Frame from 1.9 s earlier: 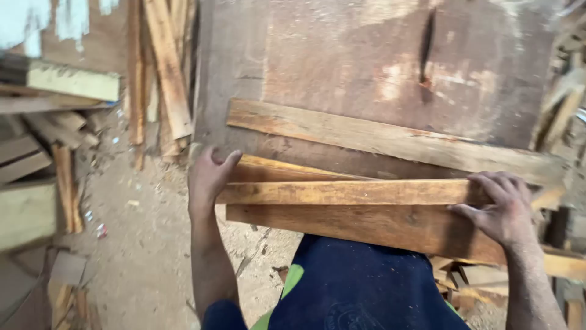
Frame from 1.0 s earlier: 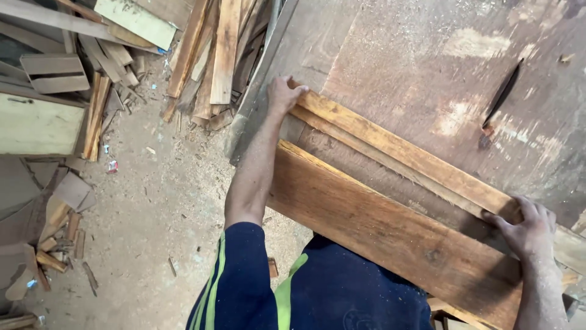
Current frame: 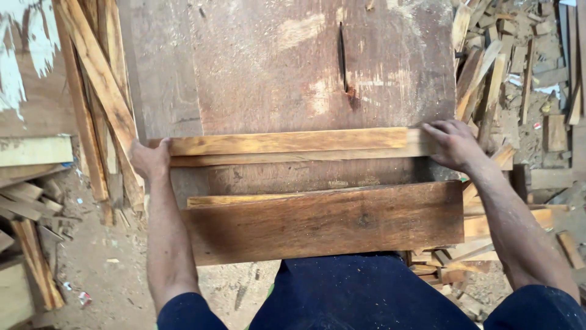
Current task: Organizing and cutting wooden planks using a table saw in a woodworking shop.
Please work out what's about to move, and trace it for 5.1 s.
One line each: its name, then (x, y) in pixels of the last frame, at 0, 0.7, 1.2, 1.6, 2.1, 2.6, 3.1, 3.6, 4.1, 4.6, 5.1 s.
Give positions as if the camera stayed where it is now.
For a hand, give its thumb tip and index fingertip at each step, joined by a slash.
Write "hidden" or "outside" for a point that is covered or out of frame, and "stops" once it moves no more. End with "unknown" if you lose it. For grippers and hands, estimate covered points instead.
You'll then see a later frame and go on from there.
narrow orange wooden strip: (279, 142) (226, 115) (227, 105) (248, 133) (258, 138) (231, 137) (223, 115) (218, 94) (213, 82) (212, 76) (190, 109)
pale rough-edged plank: (307, 156) (266, 119) (260, 107) (271, 140) (303, 146) (275, 140) (257, 124) (250, 105) (243, 94) (241, 90) (197, 125)
left hand: (175, 137)/(155, 141) (304, 137)/(287, 104) (302, 127)/(282, 92) (312, 148)/(290, 102) (131, 154)/(115, 161) (265, 143)/(240, 108) (296, 133)/(293, 105) (293, 116)/(290, 84) (288, 108)/(289, 73) (287, 98)/(288, 63) (265, 117)/(266, 88)
right hand: (435, 155)/(426, 125) (377, 135)/(378, 96) (375, 121)/(377, 83) (384, 138)/(383, 101) (344, 167)/(350, 126) (341, 158)/(343, 124) (368, 132)/(371, 101) (365, 116)/(372, 87) (362, 106)/(366, 76) (361, 94)/(364, 63) (395, 140)/(383, 115)

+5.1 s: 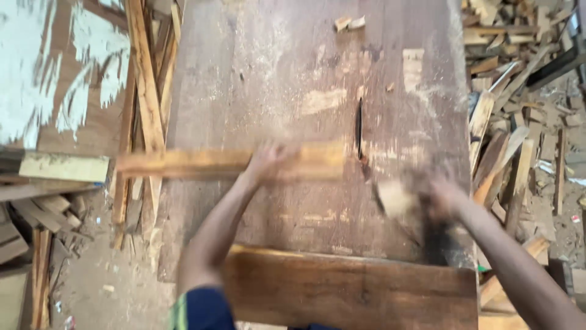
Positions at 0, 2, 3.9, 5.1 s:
narrow orange wooden strip: (231, 159) (343, 285) (328, 238) (315, 203)
pale rough-edged plank: (233, 173) (327, 298) stops
golden plank with dark end: hidden (549, 303) (348, 212) (328, 216)
left hand: (294, 174)/(298, 149) (315, 293)/(327, 275) (195, 234)/(176, 224) (214, 205)/(198, 204)
right hand: (416, 210)/(405, 185) outside/(546, 311) (446, 238)/(454, 222) (446, 226)/(447, 187)

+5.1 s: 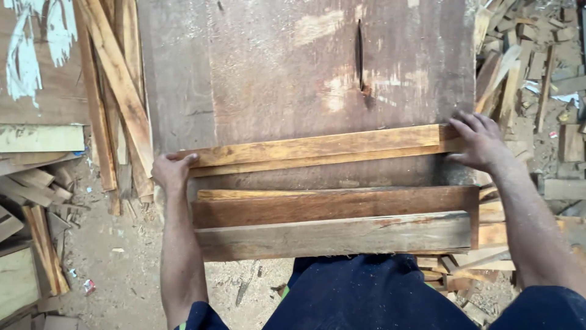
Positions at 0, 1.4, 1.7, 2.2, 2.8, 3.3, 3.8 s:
narrow orange wooden strip: (307, 147) (255, 92) (254, 83) (249, 76) (228, 84) (189, 154) (274, 204)
golden plank with dark end: (320, 159) (263, 115) (260, 109) (259, 101) (232, 103) (197, 167) (275, 222)
small dark offcut: hidden hidden hidden hidden (373, 85) (417, 56) hidden
left hand: (195, 158)/(177, 159) (315, 120)/(313, 95) (316, 114)/(314, 90) (315, 105)/(312, 80) (303, 102)/(304, 75) (239, 161)/(255, 142) (321, 221)/(350, 196)
right hand: (444, 158)/(448, 117) (388, 121)/(389, 92) (392, 114)/(392, 85) (391, 104)/(392, 75) (380, 103)/(386, 72) (456, 66)/(464, 52) (387, 224)/(367, 165)

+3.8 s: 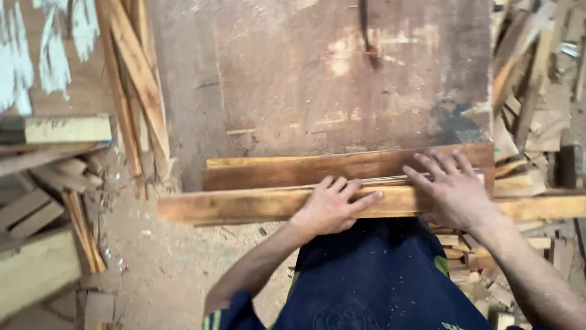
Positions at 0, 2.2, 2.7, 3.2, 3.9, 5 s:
narrow orange wooden strip: (293, 204) hidden hidden hidden (384, 236) (392, 221)
golden plank with dark end: (298, 219) hidden hidden hidden (378, 226) (378, 226)
long brown plank: hidden (507, 211) (524, 222) (545, 235) (573, 178) (401, 145)
right hand: (421, 223)/(398, 157) (505, 210)/(502, 207) unknown

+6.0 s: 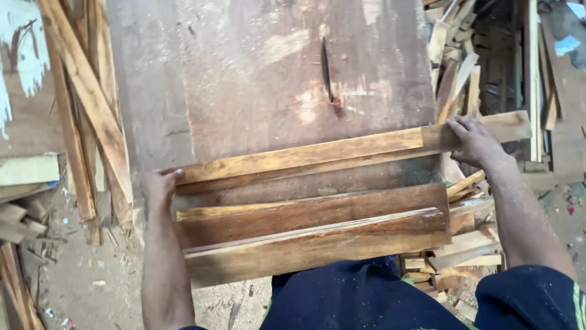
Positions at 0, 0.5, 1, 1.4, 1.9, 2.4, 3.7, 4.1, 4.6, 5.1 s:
narrow orange wooden strip: (298, 158) (239, 161) (224, 136) (225, 121) (225, 106) (217, 97) (205, 142) (201, 177) (316, 200) (342, 209)
long brown plank: (357, 162) (308, 168) (292, 146) (294, 130) (288, 118) (281, 111) (215, 157) (210, 190) (315, 185) (345, 194)
brown plank offcut: hidden hidden hidden hidden hidden hidden (404, 77) (392, 109) (475, 190) (383, 307)
left hand: (182, 171)/(177, 169) (268, 162)/(261, 140) (297, 152)/(301, 132) (296, 140)/(302, 118) (296, 129)/(302, 105) (294, 121)/(298, 95) (279, 154)/(279, 124) (218, 197)/(236, 170) (314, 210)/(309, 180) (318, 218)/(316, 186)
right hand: (447, 154)/(446, 119) (391, 164)/(382, 133) (368, 151)/(365, 120) (368, 139)/(364, 109) (367, 125)/(365, 95) (365, 117)/(363, 88) (373, 97)/(381, 67) (371, 126)/(380, 96) (454, 181)/(481, 169) (385, 297)/(397, 293)

